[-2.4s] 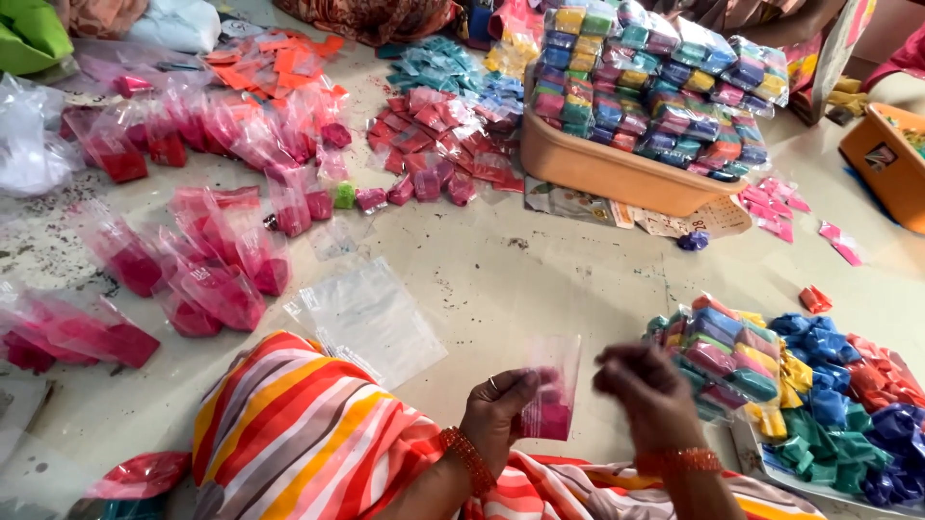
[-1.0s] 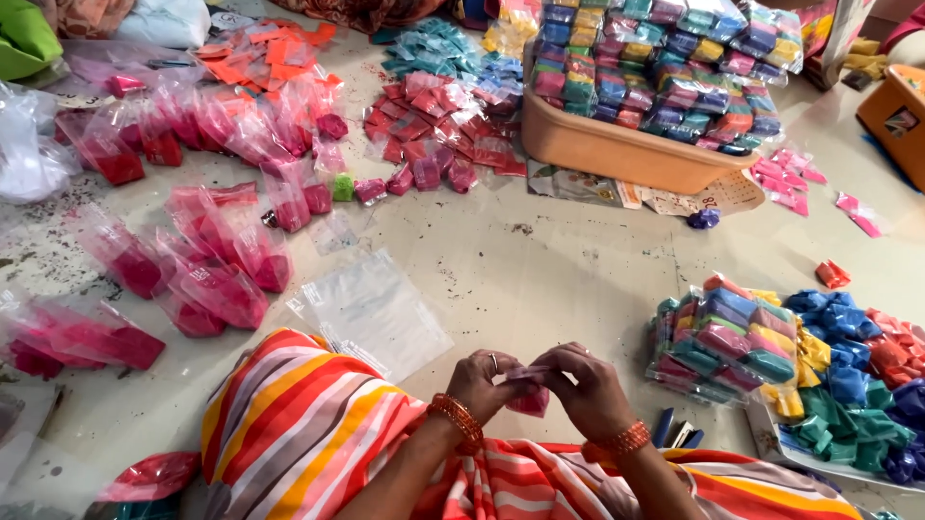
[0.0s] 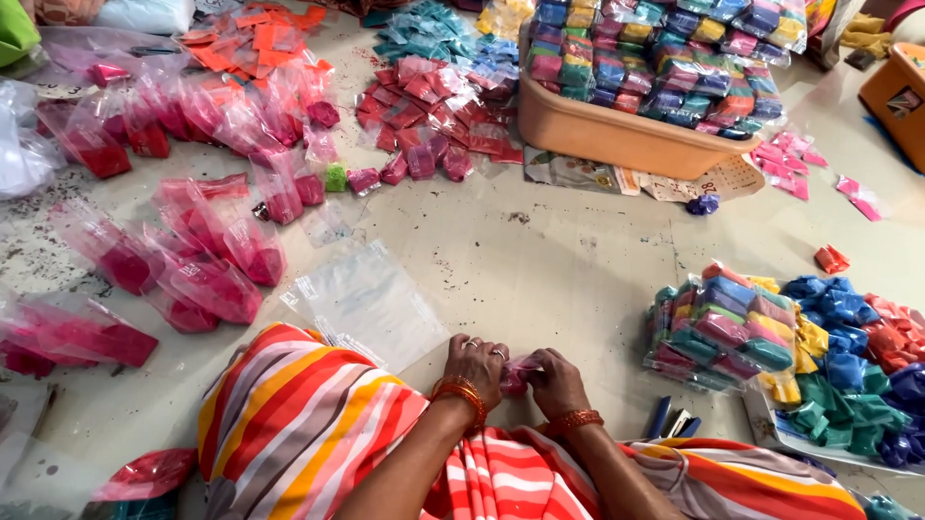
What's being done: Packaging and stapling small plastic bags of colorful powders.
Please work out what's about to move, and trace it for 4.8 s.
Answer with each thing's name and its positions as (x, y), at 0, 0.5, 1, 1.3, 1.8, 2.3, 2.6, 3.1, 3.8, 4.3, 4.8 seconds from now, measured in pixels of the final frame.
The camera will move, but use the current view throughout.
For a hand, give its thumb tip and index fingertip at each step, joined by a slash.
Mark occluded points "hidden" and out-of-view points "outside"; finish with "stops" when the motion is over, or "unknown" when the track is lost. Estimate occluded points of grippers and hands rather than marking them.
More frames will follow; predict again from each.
blue stapler: (671, 422) (671, 422) (671, 422) (671, 422) (671, 422) (671, 422) (671, 422) (671, 422) (671, 422) (671, 422) (602, 400)
left hand: (494, 372)/(502, 359) (504, 374)/(498, 365) (489, 376)/(495, 367) (507, 361)/(506, 361) (505, 349)/(511, 353) (508, 364)/(508, 364) (507, 364)/(508, 363) (506, 357)/(509, 351) (508, 363)/(507, 359) (509, 364)/(510, 365) (494, 369)/(497, 365)
right hand: (527, 373)/(526, 361) (521, 378)/(526, 367) (524, 375)/(524, 367) (523, 364)/(521, 361) (534, 360)/(527, 349) (538, 362)/(526, 346) (535, 367)/(530, 358) (537, 364)/(533, 356) (539, 366)/(534, 352) (540, 373)/(535, 370) (629, 389)/(665, 393)

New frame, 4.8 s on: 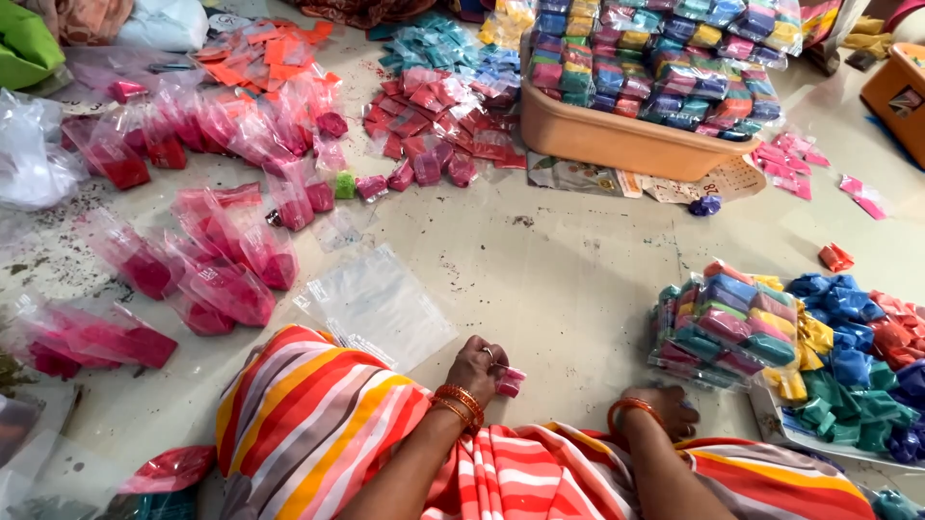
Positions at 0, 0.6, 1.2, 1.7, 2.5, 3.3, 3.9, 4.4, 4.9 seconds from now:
small bag of magenta powder: (509, 381) (513, 385) (515, 385) (522, 377) (619, 342) (613, 334) stops
small bag of magenta powder: (236, 292) (236, 292) (236, 292) (236, 292) hidden (554, 388) (527, 365) (536, 373) (561, 395)
blue stapler: (618, 400) (532, 373) (528, 377) (644, 390) stops
left hand: (499, 370)/(502, 365) (504, 373)/(510, 371) (502, 376)/(507, 369) (453, 324)/(449, 307) (379, 252)/(352, 232) (497, 357)/(488, 355) (491, 332)/(530, 348) (517, 351)/(526, 344) (546, 378)/(551, 368)
right hand: (635, 391)/(672, 395) (528, 391)/(530, 355) (530, 391)/(534, 364) (538, 372)/(535, 362) (564, 356)/(560, 336) (547, 363)/(572, 357) (577, 358)/(573, 358) (580, 350)/(580, 327) (578, 350)/(577, 344)

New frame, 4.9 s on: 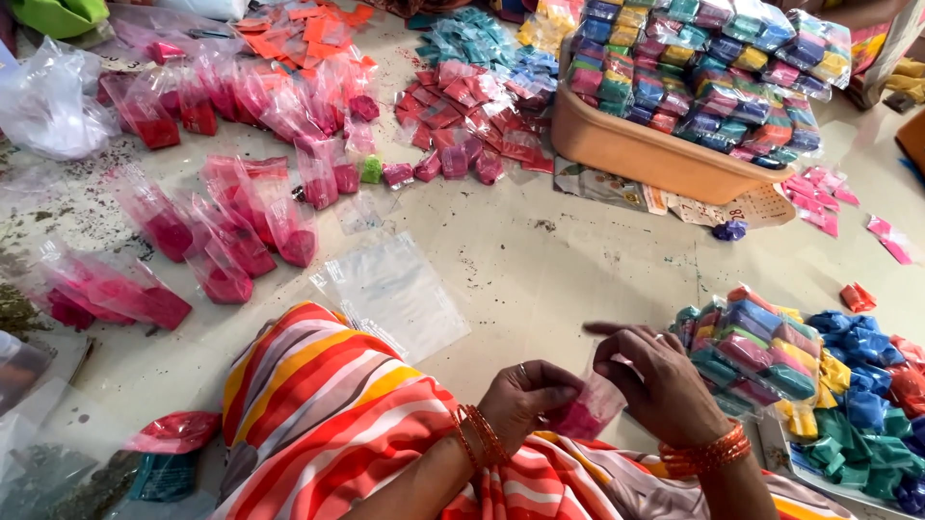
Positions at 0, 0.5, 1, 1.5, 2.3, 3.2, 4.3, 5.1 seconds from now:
small bag of magenta powder: (584, 410) (598, 422) (585, 409) (583, 406) (561, 395) (514, 388) (538, 381) (536, 389)
left hand: (566, 391)/(571, 381) (568, 406)/(566, 391) (575, 386)/(567, 375) (571, 381)/(574, 379) (569, 380)/(579, 370) (516, 340)/(531, 353) (538, 391)/(530, 349) (533, 377)/(531, 372)
right hand: (605, 366)/(605, 361) (602, 365)/(604, 359) (595, 352)/(597, 346) (595, 343)/(595, 337) (596, 364)/(603, 335) (558, 375)/(544, 370) (565, 371)/(562, 364) (556, 379)/(557, 371)

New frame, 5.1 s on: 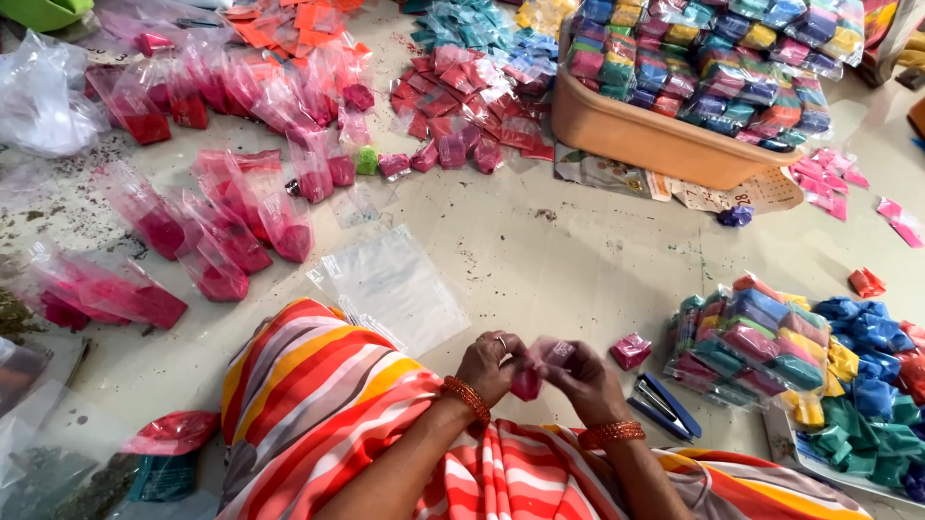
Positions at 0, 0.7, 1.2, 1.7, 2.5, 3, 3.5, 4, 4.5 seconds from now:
left hand: (526, 362)/(523, 357) (522, 353)/(523, 348) (516, 361)/(522, 352) (521, 360)/(525, 351) (515, 357)/(519, 351) (527, 346)/(529, 343) stops
right hand: (549, 364)/(550, 356) (548, 358)/(553, 351) (544, 365)/(545, 353) (547, 366)/(546, 358) (542, 362)/(545, 355) (546, 351)/(545, 343) (550, 353)/(544, 344) (551, 353)/(548, 337) (554, 354)/(554, 349)

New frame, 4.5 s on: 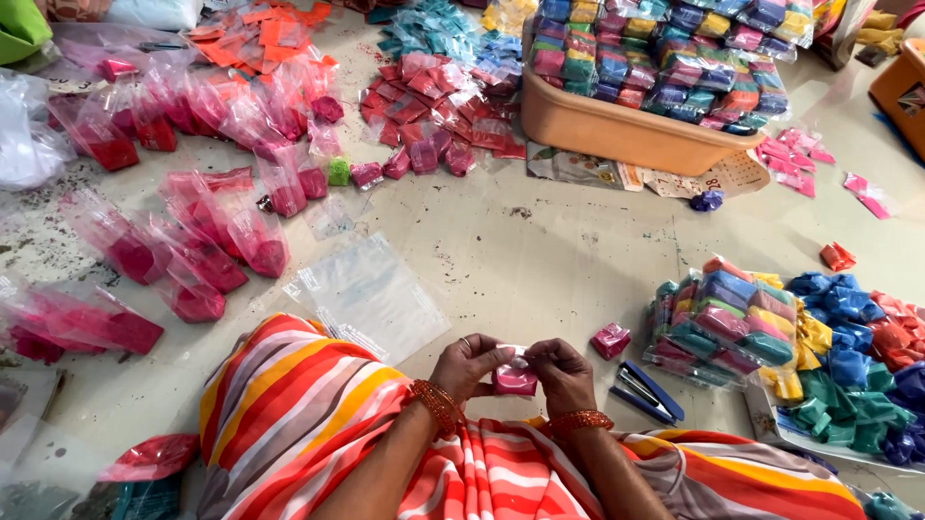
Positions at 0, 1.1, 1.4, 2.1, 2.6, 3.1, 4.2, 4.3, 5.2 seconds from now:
small bag of magenta powder: (515, 376) (515, 367) (513, 369) (507, 382) (512, 379) (503, 385) (587, 309) stops
blue stapler: (647, 393) (647, 393) (647, 393) (647, 393) (607, 380) (515, 373) hidden hidden (655, 396)
bunch of open pink powder bags: (214, 248) (214, 248) (214, 248) (214, 248) (214, 248) (214, 248) (214, 248) (207, 244) (236, 265)
left hand: (506, 347)/(506, 350) (499, 343)/(503, 343) (506, 361)/(505, 355) (502, 372)/(504, 366) (503, 377)/(502, 368) (500, 376)/(502, 368) (266, 242)/(187, 181) (244, 244)/(165, 186) (228, 241)/(229, 239)
right hand: (535, 356)/(535, 351) (535, 359)/(533, 352) (537, 364)/(530, 362) (516, 384)/(520, 375) (601, 394)/(626, 372) (513, 390)/(520, 351) (598, 391)/(626, 358) (591, 390)/(624, 358) (407, 305)/(429, 277)

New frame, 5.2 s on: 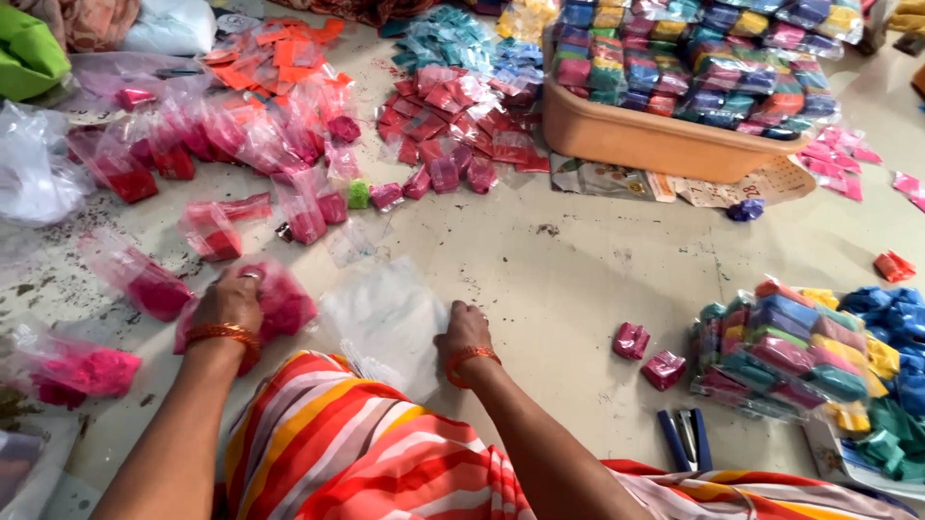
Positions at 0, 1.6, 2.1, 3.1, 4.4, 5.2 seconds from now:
bunch of open pink powder bags: (260, 305) (413, 312) stops
small bag of magenta powder: hidden (531, 398) (524, 408) (586, 469) (576, 438) (548, 417)
left hand: (252, 281)/(253, 278) (523, 379)/(525, 361) (502, 382)/(498, 361) (572, 431)/(601, 417) (571, 419)/(582, 409) (555, 407)/(556, 401)

